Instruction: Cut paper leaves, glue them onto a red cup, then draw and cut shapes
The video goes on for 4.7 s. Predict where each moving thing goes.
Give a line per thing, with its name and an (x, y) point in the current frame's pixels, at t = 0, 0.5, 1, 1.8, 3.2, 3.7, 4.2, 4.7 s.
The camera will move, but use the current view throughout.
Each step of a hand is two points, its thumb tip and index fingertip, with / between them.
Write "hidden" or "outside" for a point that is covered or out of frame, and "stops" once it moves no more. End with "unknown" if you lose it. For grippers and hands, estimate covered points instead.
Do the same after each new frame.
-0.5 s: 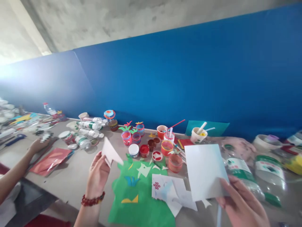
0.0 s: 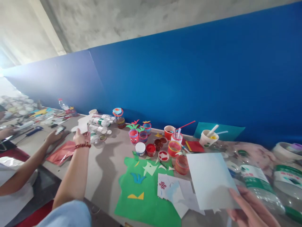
square white paper sheet: (206, 182) (195, 187) (181, 189) (215, 120) (196, 132) stops
large pointed white paper offcut: (102, 134) (88, 121) stops
blue-tinted white paper scrap: (177, 198) (177, 198) (177, 198) (177, 198) (177, 198) (178, 196) (175, 194) (167, 177)
small white paper scrap: (194, 203) (194, 203) (194, 203) (194, 203) (194, 203) (189, 199) (184, 195) (179, 190)

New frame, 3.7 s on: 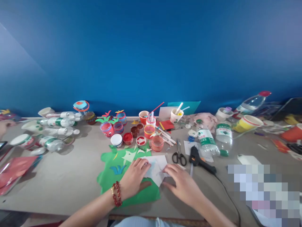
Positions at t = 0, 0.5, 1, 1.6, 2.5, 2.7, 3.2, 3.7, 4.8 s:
blue-tinted white paper scrap: (156, 171) (154, 170) (145, 160) (149, 164) (144, 161) (145, 159) (145, 164) (146, 161) (145, 167)
small white paper scrap: (165, 170) (160, 169) (155, 167) (152, 171) (156, 168) (157, 168) (156, 170) (157, 168) (156, 173)
left hand: (150, 182)/(153, 168) (151, 181)/(153, 171) (145, 162)/(144, 168) (145, 170)/(148, 169) (150, 170)/(148, 171) (149, 170)/(149, 170) (151, 174)/(150, 173) (150, 171)/(150, 174) (149, 174)/(149, 178)
right hand: (167, 180)/(163, 173) (161, 177)/(162, 180) (163, 167)/(161, 161) (158, 170)/(157, 160) (159, 170)/(162, 177) (160, 170)/(163, 177) (160, 172)/(164, 180) (160, 170)/(165, 180) (158, 175)/(164, 182)

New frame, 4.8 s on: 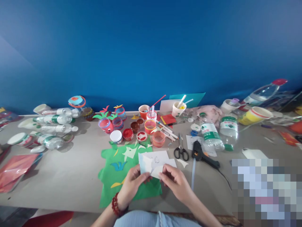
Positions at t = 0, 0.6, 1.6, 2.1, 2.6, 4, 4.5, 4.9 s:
blue-tinted white paper scrap: (146, 164) (130, 148) (128, 152) stops
small white paper scrap: (158, 172) (173, 166) (158, 172) (152, 169) (151, 166) stops
pen with black grip: hidden hidden hidden hidden hidden (173, 166) (172, 168) (169, 173)
left hand: (150, 172)/(151, 175) (131, 156)/(127, 162) (155, 178)/(156, 169) (149, 168)/(151, 161) (145, 163)/(147, 157) (148, 163)/(152, 161) (149, 164)/(149, 161) (149, 164)/(148, 163)
right hand: (160, 172)/(166, 179) (175, 166)/(180, 173) (157, 175)/(162, 184) (180, 130)/(179, 131) (174, 125)/(172, 124) (165, 161)/(165, 166) (160, 164)/(159, 164) (161, 164)/(156, 160)

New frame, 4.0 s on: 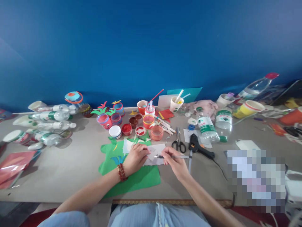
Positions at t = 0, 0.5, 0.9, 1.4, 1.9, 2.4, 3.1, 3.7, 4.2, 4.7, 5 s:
pen with black grip: (171, 157) (170, 159) (167, 164) (164, 168) (164, 169) (164, 169) (171, 165) (169, 164) stops
right hand: (163, 152)/(164, 157) (158, 156)/(157, 156) (160, 156)/(155, 153) (159, 159)/(153, 153) (156, 162)/(154, 153) (160, 159)/(153, 153) (158, 160)/(159, 165) stops

